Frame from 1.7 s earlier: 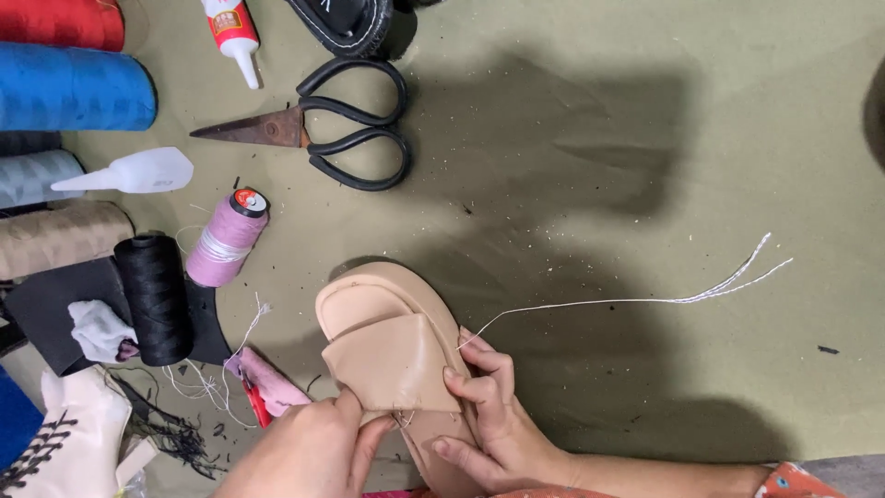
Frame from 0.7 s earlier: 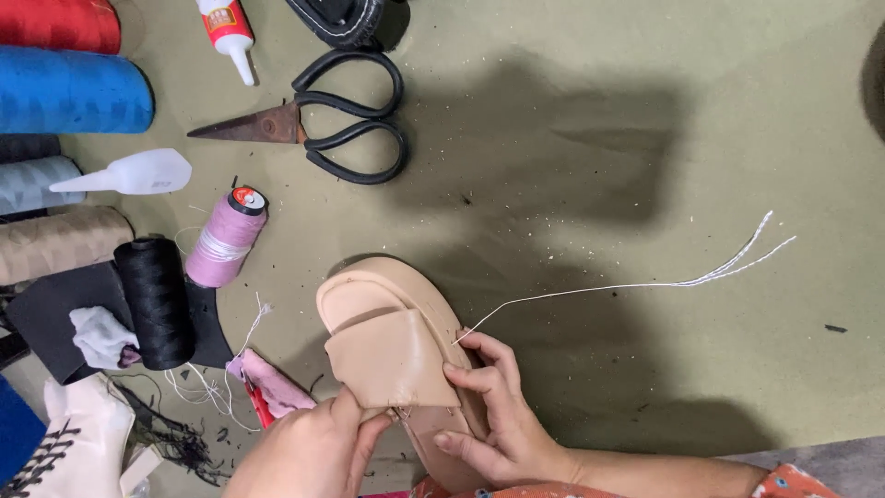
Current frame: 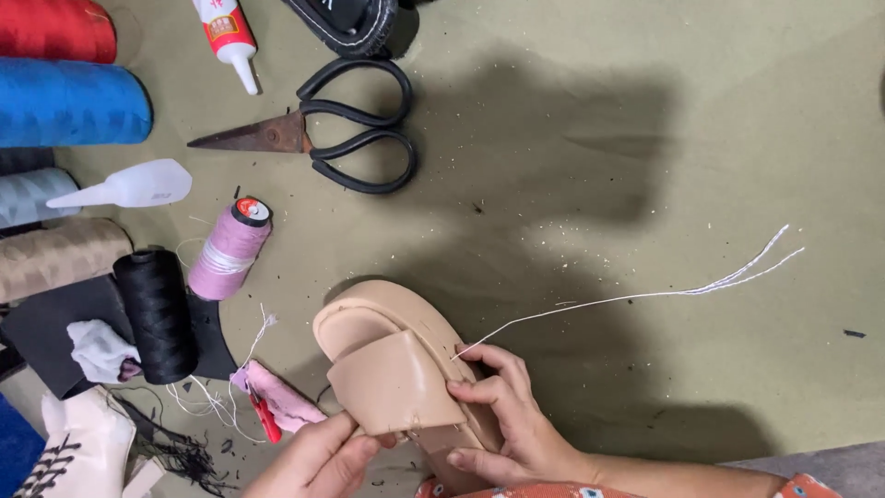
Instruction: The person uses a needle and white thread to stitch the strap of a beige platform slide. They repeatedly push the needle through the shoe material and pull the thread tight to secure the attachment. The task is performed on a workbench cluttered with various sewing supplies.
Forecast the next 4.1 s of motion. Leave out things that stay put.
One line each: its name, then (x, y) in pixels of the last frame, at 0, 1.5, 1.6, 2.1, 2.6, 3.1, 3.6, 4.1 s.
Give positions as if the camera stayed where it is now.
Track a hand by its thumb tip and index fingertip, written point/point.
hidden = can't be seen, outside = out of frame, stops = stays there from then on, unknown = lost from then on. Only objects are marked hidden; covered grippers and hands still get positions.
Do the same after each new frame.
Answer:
left hand: (376, 442)/(398, 435) (378, 435)/(352, 414) (382, 431)/(357, 410) (371, 463)/(376, 407) (348, 431)/(362, 408) (388, 453)/(382, 399) (384, 448)/(379, 410) (397, 434)/(373, 430)

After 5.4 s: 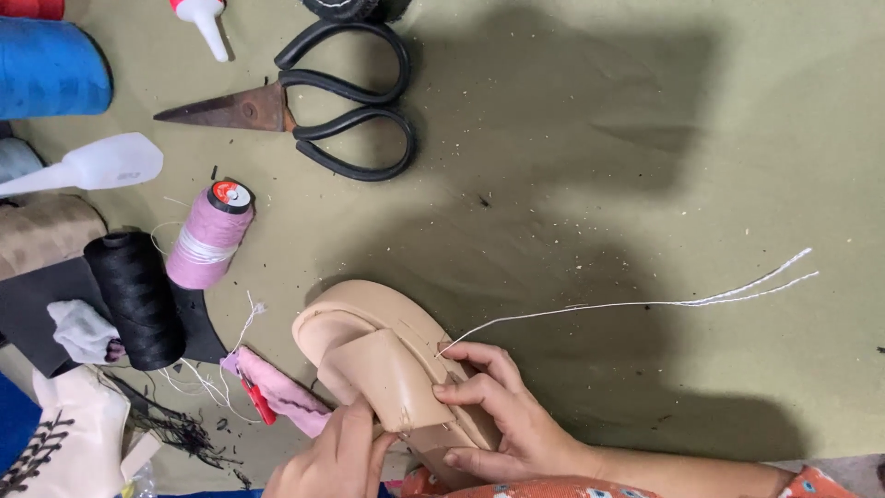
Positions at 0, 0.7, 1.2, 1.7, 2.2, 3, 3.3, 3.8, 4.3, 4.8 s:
beige platform slide: (397, 385) (393, 389) (398, 389) (402, 396) (415, 448) (441, 441) (437, 447) (431, 464) (447, 460) (444, 462)
wooden-handled stitching awl: hidden (374, 433) (379, 415) (366, 430) (345, 446) (367, 448) (365, 448) (374, 461) (392, 454) (390, 457)
white stitching thread: (626, 304) (626, 304) (626, 304) (626, 304) (626, 304) (626, 304) (613, 301) (583, 312) (535, 350) (563, 354)
left hand: (396, 428)/(365, 395) (379, 445)/(377, 398) (398, 428)/(371, 406) (391, 443)/(373, 405) (368, 443)/(357, 440) (388, 452)/(374, 442) (387, 454)/(375, 445) (387, 467)/(372, 459) (402, 466)/(387, 454) (401, 469)/(387, 457)
right hand: (449, 456)/(439, 395) (448, 459)/(435, 401) (455, 460)/(440, 394) (454, 471)/(437, 403) outside/(431, 405) outside outside/(471, 455) outside outside (480, 480)/(484, 472)

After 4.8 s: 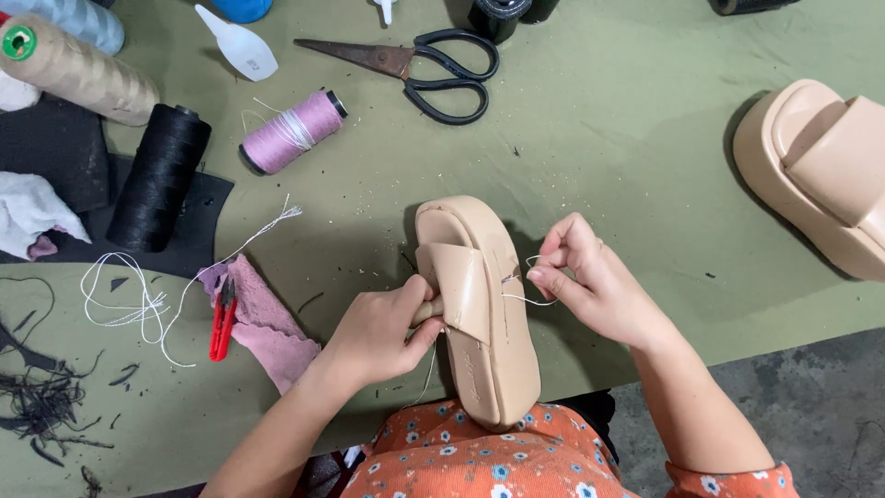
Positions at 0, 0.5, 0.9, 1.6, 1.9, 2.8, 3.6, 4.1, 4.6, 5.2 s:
beige platform slide: (477, 310) (476, 311) (476, 313) (476, 313) (474, 316) (472, 313) (470, 309) (465, 318) (460, 322) (458, 326)
wooden-handled stitching awl: (427, 310) (428, 311) (425, 316) (431, 317) (434, 317) (445, 318) (450, 326) (429, 350) (422, 346) hidden
white stitching thread: (534, 299) (518, 293) (523, 307) (519, 300) (517, 303) (512, 303) (500, 299) (487, 307) (473, 297) hidden
left hand: (434, 323)/(424, 310) (434, 324)/(425, 310) (433, 328)/(422, 317) (435, 333)/(427, 317) (429, 333)/(425, 333) (456, 329)/(441, 322) (442, 346)/(424, 369) (431, 369)/(402, 388) (419, 384)/(386, 384) (427, 347)/(426, 301)
right hand: (533, 273)/(540, 261) (521, 298)/(525, 277) (534, 309)/(537, 285) (531, 300)/(532, 297) (536, 308)/(535, 314) (479, 334)/(535, 297) (496, 329)/(535, 300) (487, 329)/(523, 303) (477, 328)/(514, 305) (475, 316)/(505, 307)

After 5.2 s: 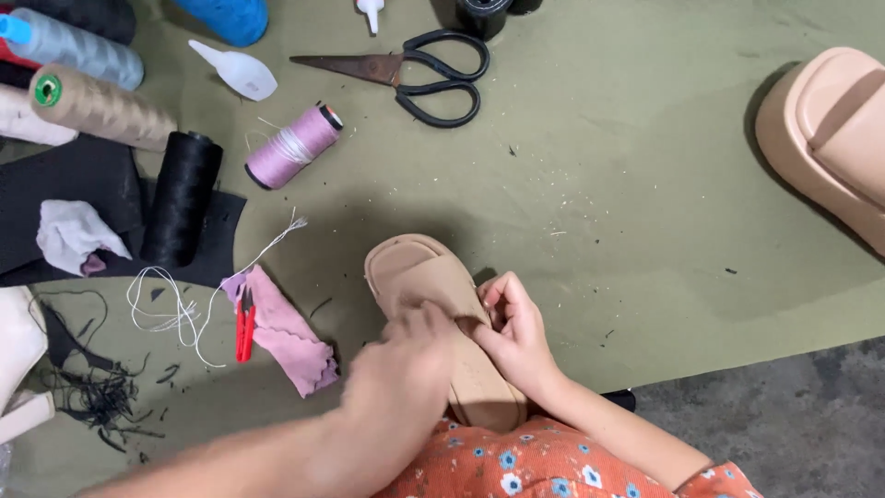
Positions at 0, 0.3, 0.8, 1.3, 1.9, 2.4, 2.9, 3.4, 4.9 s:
white stitching thread: hidden hidden hidden hidden (473, 277) (471, 277) (469, 277) (471, 275) (467, 302)
left hand: (418, 350)/(415, 306) (417, 351)/(424, 297) (440, 340)/(424, 308) (444, 336)/(424, 281) (416, 345)/(421, 286) (433, 336)/(427, 301) (410, 355)/(421, 288) (410, 379)/(422, 289) (390, 407)/(403, 328)
right hand: (465, 319)/(494, 310) (463, 319)/(492, 316) (463, 323)/(484, 313) (460, 319)/(482, 310) (455, 312)/(483, 302) (465, 311)/(484, 308) (465, 307)/(483, 309) (462, 306)/(477, 297) (456, 313)/(468, 296)

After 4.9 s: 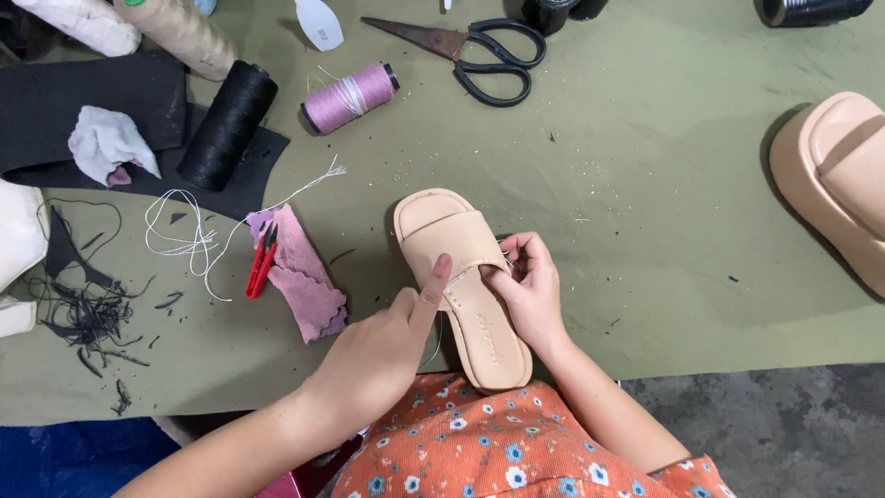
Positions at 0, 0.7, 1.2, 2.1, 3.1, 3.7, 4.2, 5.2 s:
wooden-handled stitching awl: hidden hidden (366, 262) (387, 279) stops
white stitching thread: (503, 255) (508, 257) (514, 247) (515, 254) (517, 251) (525, 256) (532, 251) (538, 253)
left hand: (418, 338)/(445, 263) (420, 338)/(431, 249) (369, 276)/(355, 229) (478, 245)/(473, 258) (471, 259)/(468, 269) (475, 290)/(462, 295) (471, 294)/(463, 290) (469, 305)/(460, 297)
right hand: (486, 269)/(500, 255) (498, 278)/(506, 244) (545, 237)/(537, 217) (512, 288)/(519, 233) (540, 253)/(533, 261) (545, 255)/(541, 272) (561, 252)/(553, 269) (589, 235)/(581, 247)

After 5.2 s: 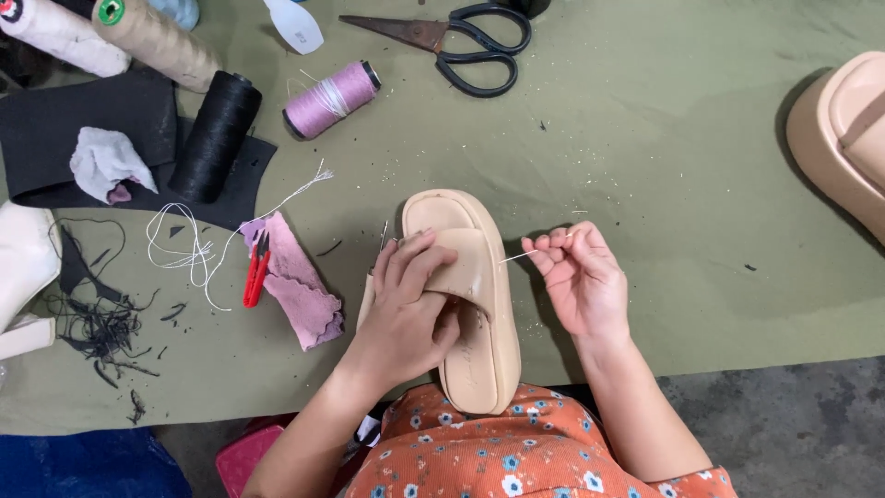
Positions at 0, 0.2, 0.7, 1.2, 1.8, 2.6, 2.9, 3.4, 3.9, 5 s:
white stitching thread: (526, 255) (535, 253) (526, 266) (503, 253) (535, 260) (539, 247) (544, 243) (537, 237) (535, 241) (549, 246)
left hand: (453, 312)/(444, 304) (454, 312)/(442, 300) (466, 291)/(451, 286) (448, 294)/(439, 289) (448, 294)/(444, 287) (451, 294)/(437, 293) (458, 292)/(441, 292) (456, 293)/(437, 298) (455, 304)/(447, 300) (459, 318)/(448, 317)
right hand: (580, 232)/(572, 245) (614, 223)/(606, 241) (588, 227)/(582, 215) (514, 271)/(517, 262) (563, 273)/(566, 267) (572, 245)/(574, 249) (579, 240)/(581, 244) (583, 226)/(578, 229) (580, 220)/(582, 224) (646, 210)/(647, 196)

